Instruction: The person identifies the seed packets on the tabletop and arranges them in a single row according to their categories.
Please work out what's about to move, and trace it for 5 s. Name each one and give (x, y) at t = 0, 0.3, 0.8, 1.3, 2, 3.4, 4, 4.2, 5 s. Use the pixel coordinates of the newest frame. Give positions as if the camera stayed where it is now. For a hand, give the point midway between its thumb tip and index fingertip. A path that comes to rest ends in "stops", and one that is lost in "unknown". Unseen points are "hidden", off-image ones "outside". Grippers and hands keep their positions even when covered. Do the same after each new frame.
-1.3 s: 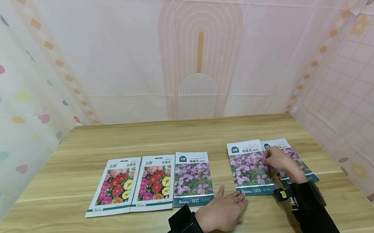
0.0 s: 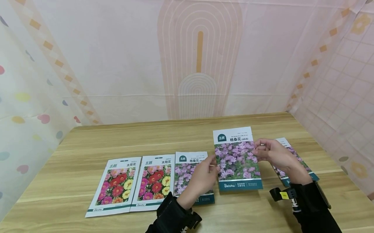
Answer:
purple flower seed packet: (237, 159) (237, 159) (233, 165) (233, 168) (233, 173) stops
left hand: (210, 160) (209, 160) (209, 164) (209, 166) (211, 168) (221, 192) (221, 193) (223, 187) (226, 181)
right hand: (243, 150) (242, 151) (239, 155) (237, 158) (236, 162) (235, 164) (235, 162) (238, 158) (282, 153)

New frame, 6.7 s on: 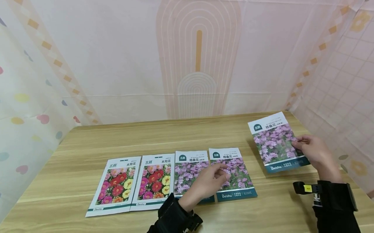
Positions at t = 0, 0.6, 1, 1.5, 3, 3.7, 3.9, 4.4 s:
purple flower seed packet: hidden (243, 146) (238, 151) (235, 151) (251, 151) (261, 156) (262, 158) (265, 162)
left hand: (221, 170) (218, 167) (216, 166) (212, 163) (220, 173) (232, 197) (232, 200) (232, 202)

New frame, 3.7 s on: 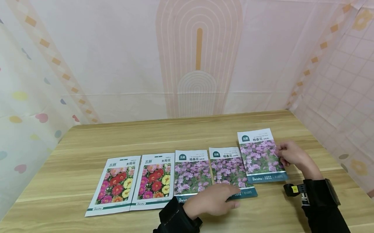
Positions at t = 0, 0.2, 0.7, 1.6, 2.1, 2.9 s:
purple flower seed packet: (261, 155) (263, 157) (266, 161) (267, 166) stops
right hand: (267, 153) (268, 155) (269, 159) (269, 163) stops

